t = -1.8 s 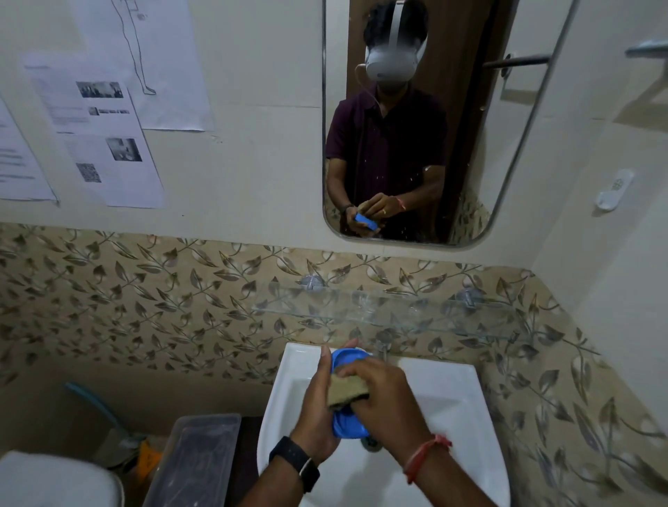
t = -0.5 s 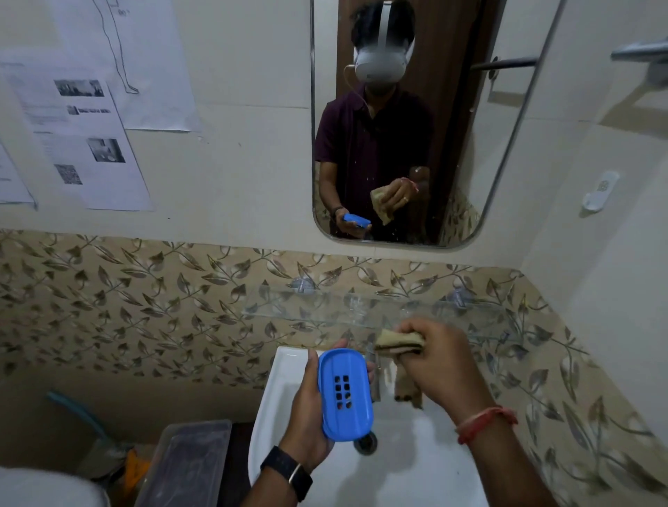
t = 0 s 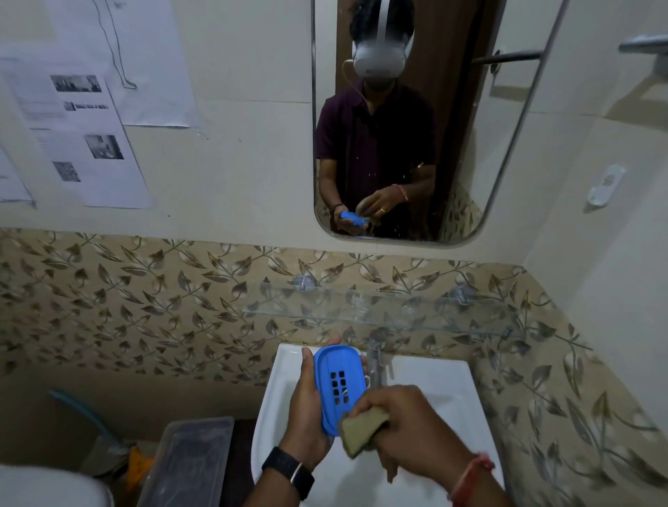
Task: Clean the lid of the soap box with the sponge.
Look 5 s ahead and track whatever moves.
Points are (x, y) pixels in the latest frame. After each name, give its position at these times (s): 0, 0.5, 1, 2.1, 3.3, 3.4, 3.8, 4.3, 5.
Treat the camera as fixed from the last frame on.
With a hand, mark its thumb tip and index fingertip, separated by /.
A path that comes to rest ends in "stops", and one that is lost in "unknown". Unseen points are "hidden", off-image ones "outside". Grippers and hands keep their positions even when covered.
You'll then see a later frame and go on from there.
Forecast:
blue slotted soap box half: (340, 389) (348, 389) (331, 382) (334, 390) (349, 408) (362, 434) (365, 423) (365, 405) (369, 402)
olive-brown sponge cloth: (363, 430) (348, 392) (407, 400) (375, 422) (389, 403) (391, 375) (395, 388) (389, 392) (399, 389)
left hand: (312, 348)/(344, 343) (321, 348)/(353, 343) (298, 345)/(329, 334) (335, 362)/(338, 356) (359, 374)/(361, 368) (377, 393)/(380, 385) (380, 401)/(354, 380) (379, 413)/(357, 368) (368, 396)/(379, 410)
right hand: (371, 427)/(351, 420) (364, 404)/(335, 382) (416, 396)/(404, 376) (379, 430)/(368, 399) (389, 404)/(380, 383) (390, 380)/(382, 365) (386, 390)/(377, 377) (387, 402)/(379, 374) (410, 397)/(387, 365)

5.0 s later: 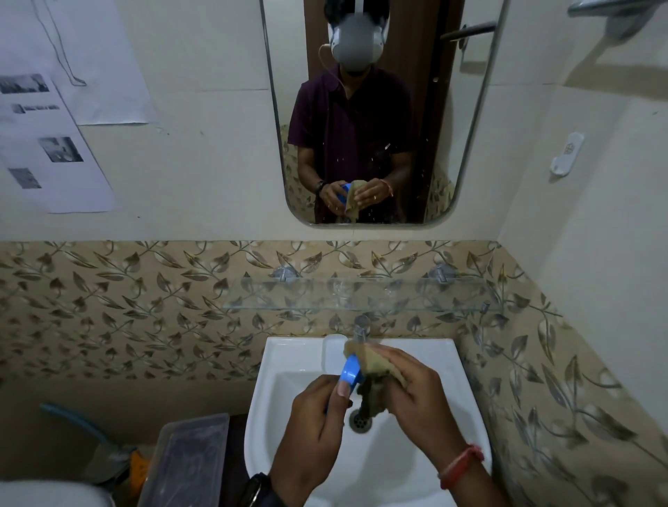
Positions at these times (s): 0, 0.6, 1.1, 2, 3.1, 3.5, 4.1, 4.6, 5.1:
blue slotted soap box half: (345, 385) (343, 391) (344, 382) (322, 361) (338, 366) (325, 358) (325, 350) (331, 359) (324, 360)
olive-brown sponge cloth: (375, 370) (370, 367) (382, 380) (364, 374) (382, 354) (339, 431) (341, 357) (338, 364) (348, 354)
left hand: (343, 379)/(358, 392) (336, 373)/(349, 389) (322, 360)/(344, 372) (301, 340)/(316, 334) (311, 344)/(311, 336) (293, 347)/(300, 338) (304, 348)/(311, 333) (303, 353)/(312, 338) (296, 356)/(308, 336)
right hand: (387, 376)/(362, 347) (378, 377)/(359, 343) (376, 372)/(369, 350) (354, 374)/(345, 349) (376, 349)/(359, 334) (337, 414)/(327, 412) (341, 380)/(327, 341) (352, 387)/(330, 345) (368, 373)/(346, 329)

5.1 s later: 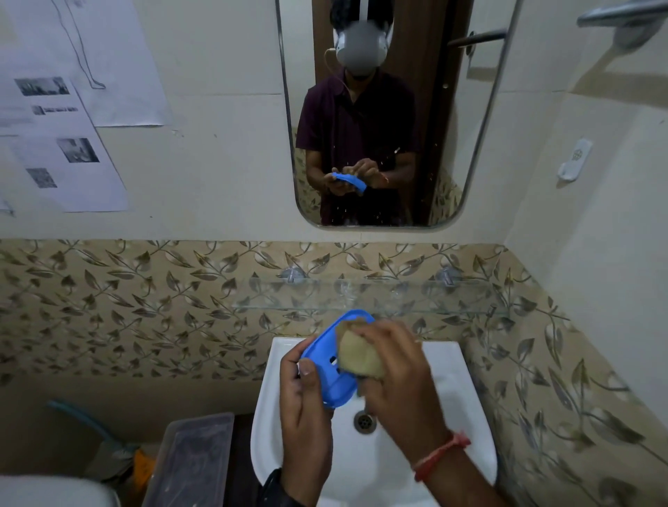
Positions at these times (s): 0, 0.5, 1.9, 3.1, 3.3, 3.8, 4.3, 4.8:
blue slotted soap box half: (336, 359) (341, 357) (336, 358) (356, 364) (357, 366) (334, 368) (335, 373) (330, 381)
olive-brown sponge cloth: (359, 353) (380, 333) (345, 356) (397, 376) (395, 381) (346, 388) (356, 400) (350, 437)
left hand: (309, 354)/(320, 335) (313, 349)/(321, 329) (304, 351)/(322, 330) (317, 350)/(323, 327) (331, 353)/(338, 329) (311, 346)/(366, 355) (302, 353)/(358, 354) (297, 366)/(350, 367)
right hand: (378, 373)/(357, 329) (390, 356)/(377, 316) (355, 364)/(338, 329) (397, 354)/(389, 335) (393, 354)/(388, 338) (349, 392)/(335, 362) (369, 409)/(332, 379) (362, 424)/(321, 420)

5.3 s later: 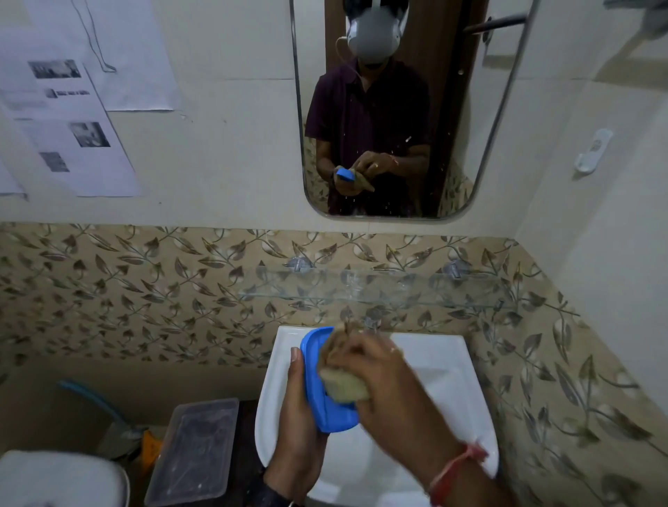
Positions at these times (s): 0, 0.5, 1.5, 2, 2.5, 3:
blue slotted soap box half: (328, 381) (311, 373) (329, 364) (312, 355) (321, 358) (321, 359)
olive-brown sponge cloth: (343, 369) (377, 380) (367, 421) (359, 447) (332, 359) (358, 398)
left hand: (303, 353)/(346, 350) (274, 349)/(319, 344) (296, 354)/(320, 343) (282, 360)/(294, 338) (321, 363)/(327, 341) (298, 353)/(321, 353)
right hand: (359, 388)/(322, 362) (393, 380)/(364, 352) (365, 413)/(366, 377) (359, 453)/(350, 410) (346, 387)/(315, 343) (362, 387)/(340, 368)

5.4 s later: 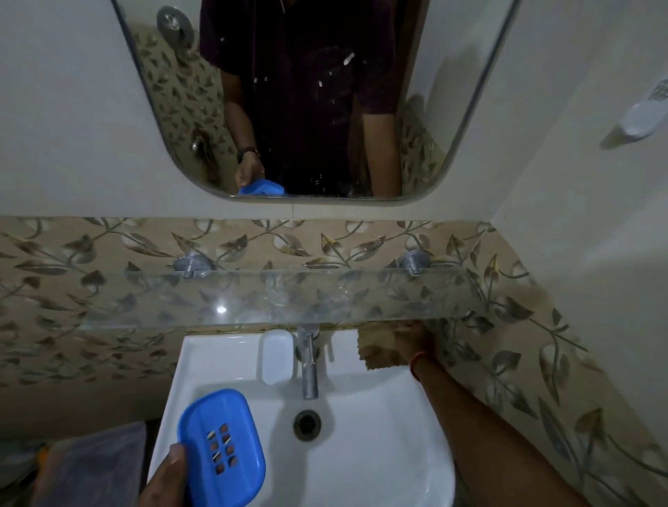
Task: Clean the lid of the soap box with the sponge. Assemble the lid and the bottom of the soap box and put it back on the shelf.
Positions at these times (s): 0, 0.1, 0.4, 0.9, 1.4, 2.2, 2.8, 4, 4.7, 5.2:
blue slotted soap box half: hidden hidden (215, 434) (185, 468) (214, 434) (298, 445) (292, 444) (299, 468) (311, 432) (311, 366)
white soap box half with printed logo: (277, 356) (277, 356) (277, 356) (256, 380) (284, 492) outside (319, 493) (297, 477) (310, 432) (313, 344)

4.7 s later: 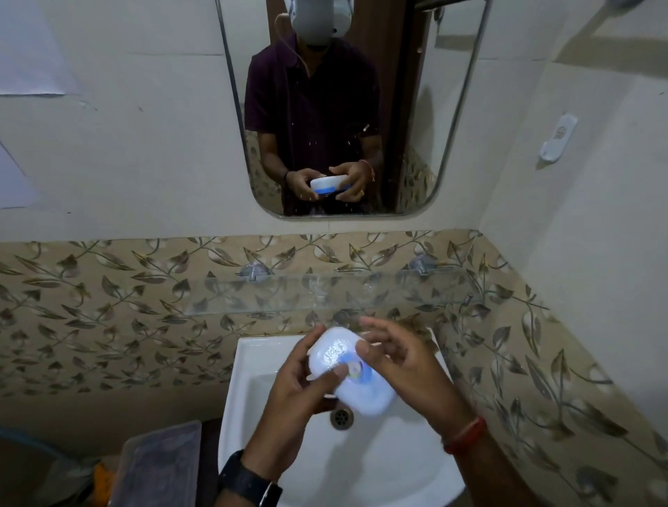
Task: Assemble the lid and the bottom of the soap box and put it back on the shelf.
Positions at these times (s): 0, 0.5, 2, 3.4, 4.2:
blue slotted soap box half: (352, 375) (348, 338) (342, 286) stops
olive-brown sponge cloth: (407, 340) (407, 340) (407, 340) (384, 369) (124, 498)
white soap box half with printed logo: (352, 370) (348, 320) (341, 272) stops
left hand: (346, 368)/(326, 326) (330, 329)/(316, 309) (422, 382)/(425, 367) (369, 367)/(371, 360) outside/(102, 501)
right hand: (360, 345)/(358, 324) (375, 325)/(383, 311) (428, 347)/(431, 337) (400, 338)/(391, 343) (145, 489)/(132, 481)

